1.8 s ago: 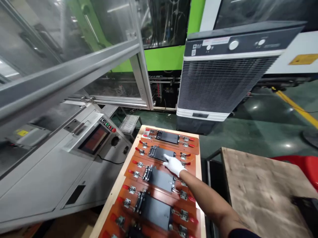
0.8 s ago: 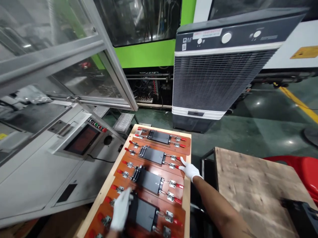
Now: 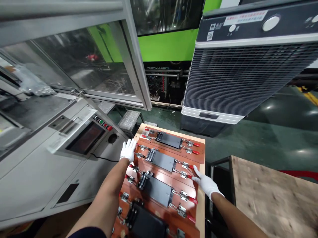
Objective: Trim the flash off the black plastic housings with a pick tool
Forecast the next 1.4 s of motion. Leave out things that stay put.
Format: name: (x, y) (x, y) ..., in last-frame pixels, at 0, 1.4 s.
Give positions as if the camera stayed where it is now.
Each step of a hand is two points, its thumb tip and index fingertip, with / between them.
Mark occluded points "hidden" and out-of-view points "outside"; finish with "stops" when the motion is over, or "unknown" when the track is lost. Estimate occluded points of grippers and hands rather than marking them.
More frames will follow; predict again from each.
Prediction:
left hand: (131, 155)/(135, 142) (139, 146)/(138, 142)

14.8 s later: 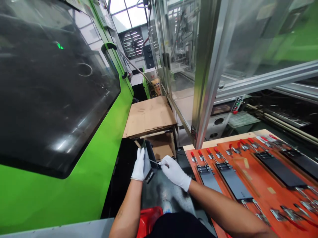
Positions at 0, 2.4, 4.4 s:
thin metal pick tool: (157, 163) (158, 158) (162, 147)
left hand: (143, 149)/(139, 147) (144, 147)/(141, 148) (130, 150)/(151, 149)
right hand: (162, 167)/(162, 170) (163, 161)/(163, 163) (162, 157)/(164, 162)

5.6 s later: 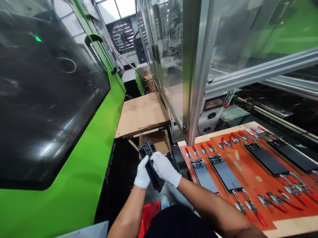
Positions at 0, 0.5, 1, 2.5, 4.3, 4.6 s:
black plastic housing: (151, 166) (153, 164) (155, 164) (154, 167) hidden (147, 152)
thin metal pick tool: (151, 149) (148, 147) (155, 142) (157, 143) (154, 153) (155, 154)
right hand: (155, 158)/(151, 161) (154, 154)/(150, 158) (159, 151)/(159, 153) (158, 148)/(158, 153) (158, 162)/(155, 166) (159, 162)/(156, 167)

